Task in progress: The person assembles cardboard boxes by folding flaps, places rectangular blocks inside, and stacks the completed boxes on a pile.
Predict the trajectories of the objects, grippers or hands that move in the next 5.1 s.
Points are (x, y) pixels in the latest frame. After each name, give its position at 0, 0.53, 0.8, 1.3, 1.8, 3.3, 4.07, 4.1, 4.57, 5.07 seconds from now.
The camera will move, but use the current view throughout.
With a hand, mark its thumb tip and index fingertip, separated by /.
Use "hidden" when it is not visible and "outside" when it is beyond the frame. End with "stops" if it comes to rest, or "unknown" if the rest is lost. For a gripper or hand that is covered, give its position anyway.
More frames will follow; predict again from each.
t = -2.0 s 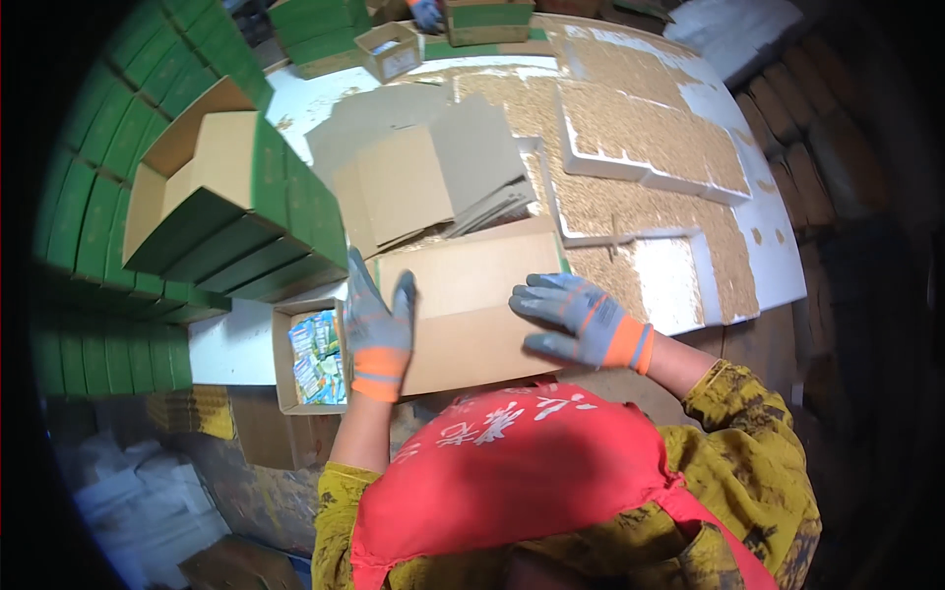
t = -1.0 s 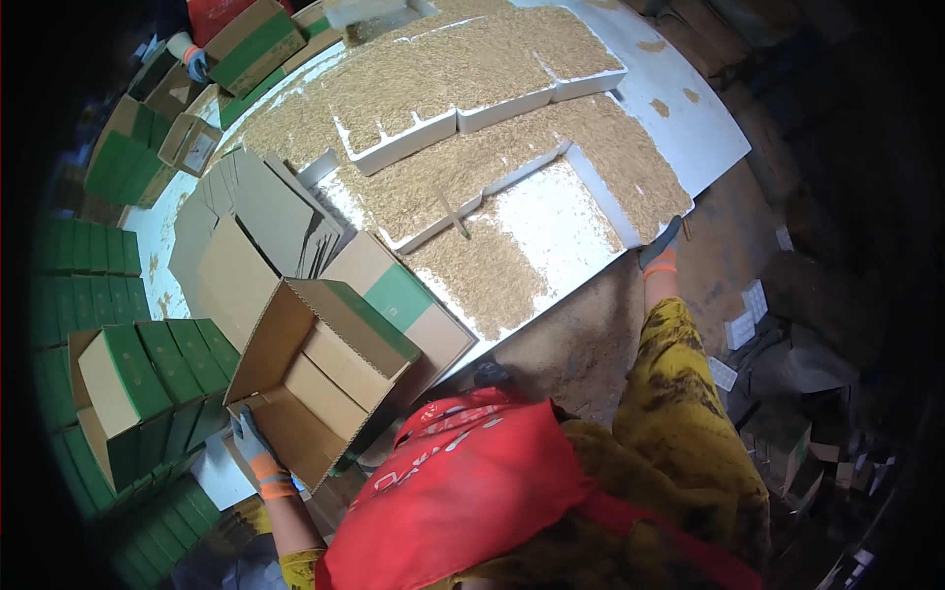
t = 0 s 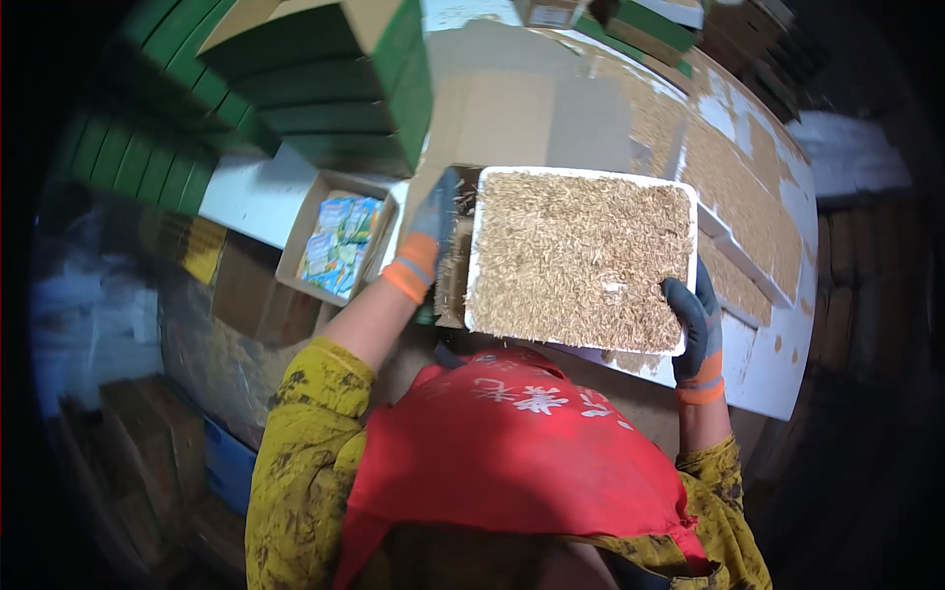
green and brown cardboard box: (461, 251) (571, 255) (557, 263) (557, 263) (537, 244) outside (280, 2) stops
green and brown cardboard box: (439, 236) (439, 236) (439, 236) (439, 236) (439, 236) (439, 236) (468, 234) (473, 233) (495, 212) (522, 194)
white foam block with husks: (580, 260) (556, 263) (543, 267) (543, 267) hidden hidden hidden hidden hidden hidden
thin cardboard sheet: hidden (615, 119) (615, 119) (663, 111) (525, 252) hidden hidden hidden hidden hidden
left hand: (442, 181)/(458, 183) (356, 250)/(329, 246) (334, 261)/(322, 267) (314, 257)/(306, 256) (406, 226)/(401, 199) (230, 74)/(252, 75) (425, 242)/(398, 206) (424, 244)/(398, 208) (389, 223)/(352, 201) (402, 198)/(407, 197)
right hand: (680, 285)/(677, 243) (624, 288)/(645, 275) (652, 139)/(661, 134) (703, 135)/(705, 126) (565, 299)/(547, 290) outside (556, 243)/(598, 237) (545, 247)/(591, 239) (605, 240)/(617, 236) (548, 213)/(582, 161)

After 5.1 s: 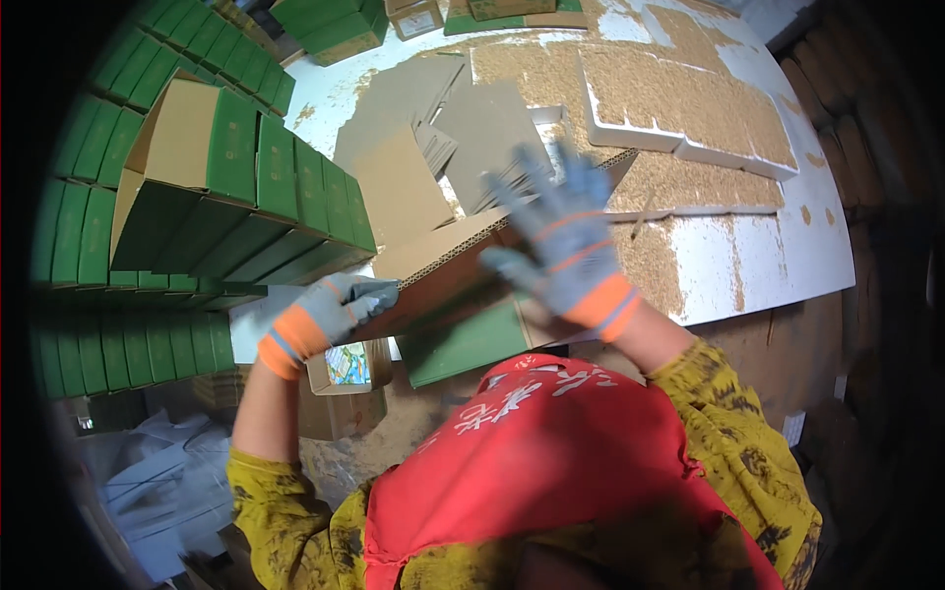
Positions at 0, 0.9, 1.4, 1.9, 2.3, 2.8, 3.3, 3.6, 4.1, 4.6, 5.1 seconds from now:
green and brown cardboard box: (472, 258) (465, 280) (474, 299) (452, 264) (461, 300) (454, 304) (461, 291) (472, 285) (425, 299) (498, 278) (497, 293)
white foam block with husks: (632, 97) (632, 97) (632, 97) (632, 97) (632, 97) (635, 148) (633, 187) (635, 183) (497, 289) (485, 290) (475, 297)
left hand: (382, 299)/(388, 292) (450, 284)/(444, 281) (421, 248)/(369, 243) (336, 282)/(369, 264) (392, 285)/(385, 273) (391, 284)/(376, 270) (398, 275)/(383, 263) (401, 268)/(391, 254) (390, 263)/(396, 253) (358, 301)/(348, 298) (346, 347)/(348, 354)
right hand: (515, 250)/(519, 182) (510, 334)/(500, 297) (583, 277)/(569, 249) (550, 331)/(538, 296) (645, 176)/(656, 153) (656, 208)/(665, 196) (669, 232)/(694, 223) (688, 218)/(689, 205) (585, 280)/(595, 223) (538, 267)/(554, 247) (427, 185)/(445, 178)

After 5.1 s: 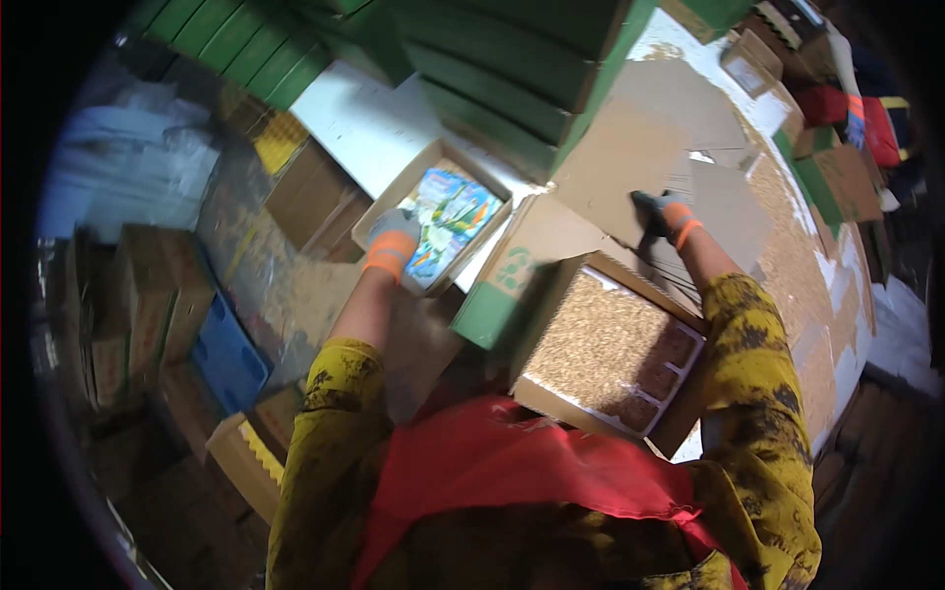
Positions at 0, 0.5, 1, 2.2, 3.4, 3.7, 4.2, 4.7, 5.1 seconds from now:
green and brown cardboard box: (613, 351) (613, 351) (615, 351) (762, 262) outside stops
green and brown cardboard box: (517, 265) (517, 265) (517, 265) (517, 265) (588, 309) (598, 320) (663, 356) (651, 348) (622, 329)
thin cardboard sheet: (620, 174) (768, 230) (627, 364) hidden hidden hidden hidden hidden hidden
left hand: (416, 221)/(407, 225) (539, 257)/(543, 241) (583, 279)/(569, 242) (549, 108)/(546, 69) (535, 277)/(516, 228) (522, 260)/(490, 226) (575, 290)/(592, 274) (599, 254)/(587, 228) (622, 285)/(603, 301)
right hand: (636, 190)/(646, 197) (777, 258)/(779, 248) (613, 414)/(607, 379) (789, 371)/(773, 333) (681, 346)/(693, 352) (671, 377)/(687, 379) (730, 402)/(789, 391) (646, 466)/(675, 463) (631, 423)/(650, 382)

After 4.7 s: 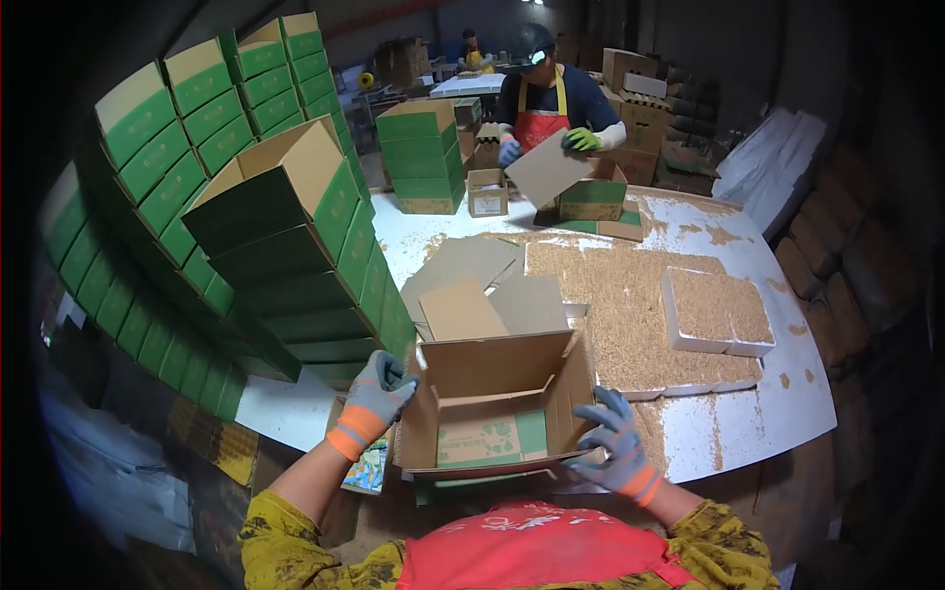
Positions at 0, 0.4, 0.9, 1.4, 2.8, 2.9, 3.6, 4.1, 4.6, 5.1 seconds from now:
green and brown cardboard box: (495, 406) (496, 419) (491, 428) (492, 408) (506, 434) (509, 431) (530, 419) (516, 427) stops
white foam block with husks: (697, 310) (697, 310) (697, 310) (697, 310) (645, 364) (636, 365) (529, 423) (515, 431) stops
thin cardboard sheet: (462, 313) (462, 313) (462, 313) (462, 313) (462, 313) (462, 313) (462, 313) (466, 307) (564, 294) (572, 357)
small colorful packet: hidden hidden hidden hidden hidden hidden hidden hidden (406, 395) (515, 422)
left hand: (422, 384)/(408, 378) (469, 395)/(481, 416) (444, 419)/(402, 391) (391, 391)/(421, 389) (446, 394)/(433, 381) (452, 391)/(438, 379) (412, 404)/(409, 396) (371, 461)/(369, 465) (414, 415)/(409, 405) (501, 443)/(499, 425)
right hand: (573, 467)/(586, 447) (530, 453)/(528, 425) (527, 436)/(529, 400) (572, 426)/(568, 399) (698, 395)/(692, 378) (698, 401)/(686, 379) (577, 412)/(590, 403) (501, 329)/(478, 320) (641, 294)/(637, 283) (640, 343)/(643, 326)

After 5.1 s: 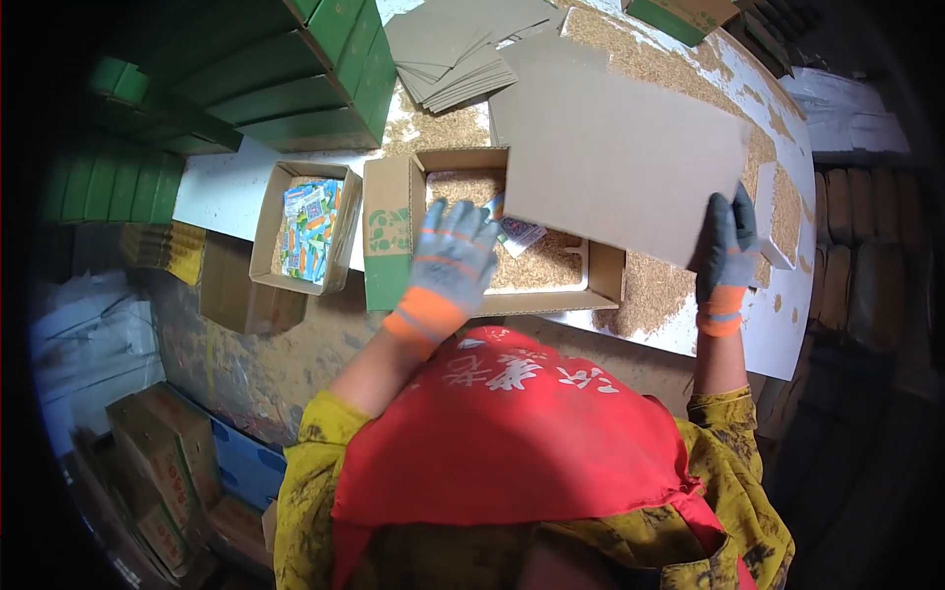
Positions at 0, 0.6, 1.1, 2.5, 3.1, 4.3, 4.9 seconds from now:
green and brown cardboard box: (509, 243) (525, 224) (535, 228) hidden hidden hidden hidden
green and brown cardboard box: (388, 233) (388, 233) (388, 233) (388, 233) (498, 189) (515, 192) (485, 209)
thin cardboard sheet: (623, 165) (518, 230) (535, 228) hidden hidden hidden hidden
left hand: (490, 253)/(494, 227) (418, 202)/(435, 184) (483, 234)/(441, 198) (360, 194)/(340, 145) (373, 203)/(330, 196) (483, 159)/(479, 131) (474, 203)/(439, 145)
right hand: (722, 198)/(727, 176) (589, 246)/(558, 223) (586, 239)/(590, 211) (574, 154)/(580, 146) (628, 209)/(644, 194) (572, 335)/(591, 301) (536, 240)/(558, 186)

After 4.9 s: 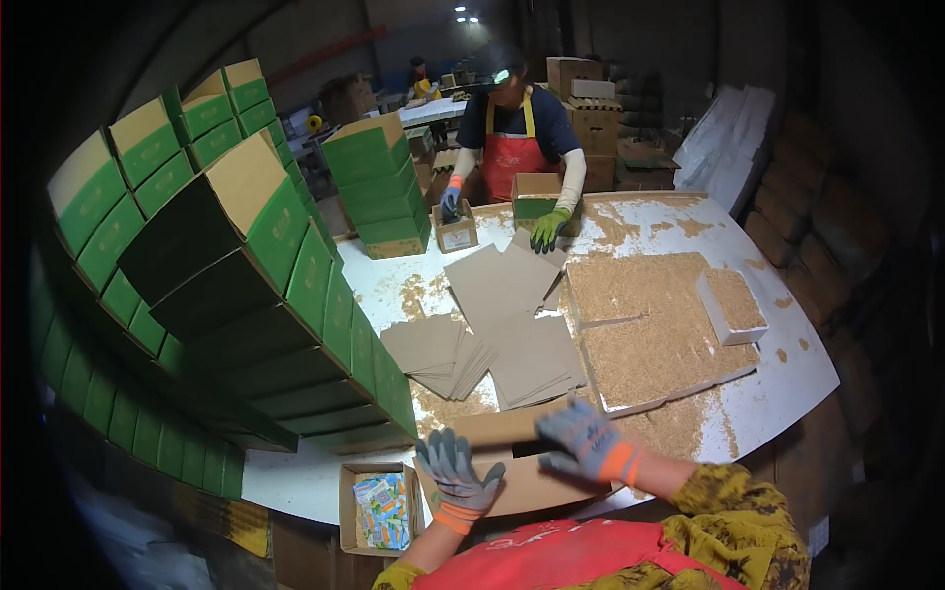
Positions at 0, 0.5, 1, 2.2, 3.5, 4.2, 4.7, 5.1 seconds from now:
green and brown cardboard box: (509, 460) (542, 440) (533, 466) stops
white foam block with husks: (731, 307) (731, 307) (738, 305) (637, 385) (546, 462) stops
thin cardboard sheet: hidden hidden (534, 356) (534, 356) (534, 356) (562, 317) (588, 320) (505, 412)
left hand: (501, 459)/(465, 433) (396, 443)/(432, 432) (441, 451)/(434, 446) (462, 438)/(453, 434) (362, 513)/(358, 506) (377, 504)/(371, 511) (365, 496)/(369, 500) (507, 489)/(490, 454)
right hand: (550, 464)/(549, 425) (597, 436)/(600, 422) (722, 343)/(736, 338) (699, 398)/(688, 384) (558, 344)/(558, 340) (591, 308)/(589, 305) (624, 326)/(626, 311) (568, 428)/(546, 425)

